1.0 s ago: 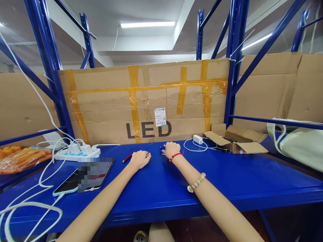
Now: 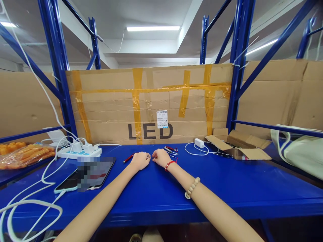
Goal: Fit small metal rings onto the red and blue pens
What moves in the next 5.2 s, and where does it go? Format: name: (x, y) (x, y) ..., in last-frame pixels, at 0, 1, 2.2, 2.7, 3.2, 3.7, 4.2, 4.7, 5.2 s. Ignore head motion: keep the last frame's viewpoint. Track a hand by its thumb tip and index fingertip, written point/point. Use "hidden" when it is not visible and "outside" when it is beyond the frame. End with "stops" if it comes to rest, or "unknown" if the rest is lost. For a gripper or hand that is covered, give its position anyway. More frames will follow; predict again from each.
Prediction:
right hand: (154, 160)/(153, 158) (154, 160)/(151, 158) (151, 159)/(152, 160) (150, 159)/(150, 161) (151, 149)/(149, 149) (149, 149)/(149, 147) (148, 148)/(147, 148) (148, 150)/(148, 151) (148, 154)/(148, 154)

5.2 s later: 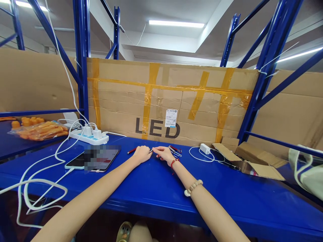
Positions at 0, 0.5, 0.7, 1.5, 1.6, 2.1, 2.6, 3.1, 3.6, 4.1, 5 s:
dark pen barrel: (150, 151) (150, 152) (150, 152) (150, 152) (151, 152) (150, 152) (151, 152) (151, 152) (151, 150) (156, 147) (156, 146)
small metal ring: (152, 150) (152, 150) (152, 150) (152, 151) (153, 151) (152, 151) (152, 151) (152, 151) hidden hidden (158, 146)
left hand: (153, 151)/(148, 154) (152, 151)/(149, 154) (153, 151)/(148, 154) (153, 152)/(148, 155) (153, 152)/(148, 155) (153, 152)/(148, 155) (153, 152)/(149, 154) (153, 152)/(149, 154) (156, 151)/(152, 152) (157, 149)/(158, 145) (157, 148)/(158, 147)
right hand: (153, 149)/(153, 149) (152, 149)/(153, 151) (152, 148)/(153, 151) (153, 148)/(152, 152) (153, 149)/(152, 152) (152, 149)/(153, 152) (153, 149)/(151, 149) (152, 149)/(151, 149) (153, 148)/(153, 148) (158, 146)/(157, 146) (158, 148)/(159, 148)

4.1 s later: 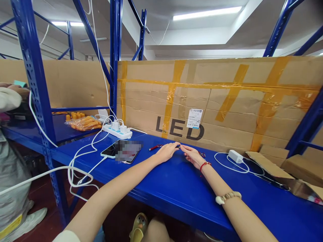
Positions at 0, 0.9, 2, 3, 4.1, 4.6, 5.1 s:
right hand: (180, 146)/(179, 145) (181, 148)/(182, 148) (180, 148)/(182, 152) (180, 147)/(181, 152) (181, 145)/(179, 148) (177, 143)/(179, 143) (119, 152)/(121, 139)

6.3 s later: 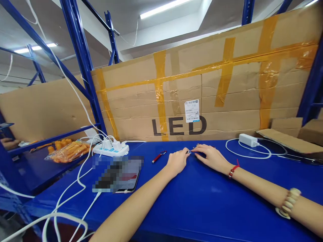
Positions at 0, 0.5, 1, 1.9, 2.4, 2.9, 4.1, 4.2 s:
dark pen barrel: (188, 153) (190, 153) (193, 154) (194, 156) (194, 154) (193, 153) (192, 157) (193, 158)
small metal ring: (190, 152) (192, 153) (195, 153) (196, 156) hidden hidden (195, 156) (195, 158)
left hand: (189, 154)/(188, 153) (192, 154)/(193, 154) (194, 156)/(196, 156) (194, 159)/(195, 159) (193, 156)/(197, 152) (192, 156)/(194, 152) (193, 159)/(194, 157) (193, 159)/(193, 158)
right hand: (196, 153)/(190, 151) (196, 153)/(192, 153) (196, 154)/(195, 154) (197, 157)/(199, 161) (196, 154)/(198, 159) (195, 153)/(195, 156) stops

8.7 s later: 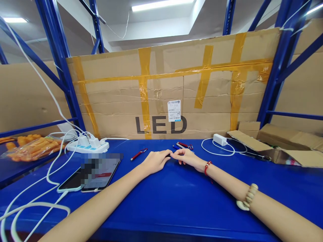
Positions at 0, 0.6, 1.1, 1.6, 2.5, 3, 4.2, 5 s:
right hand: (170, 155)/(174, 160) (169, 155)/(174, 160) (170, 154)/(175, 159) (170, 154)/(175, 159) (170, 155)/(175, 159) (170, 155)/(175, 159) (171, 153)/(170, 151) (172, 157)/(173, 158)

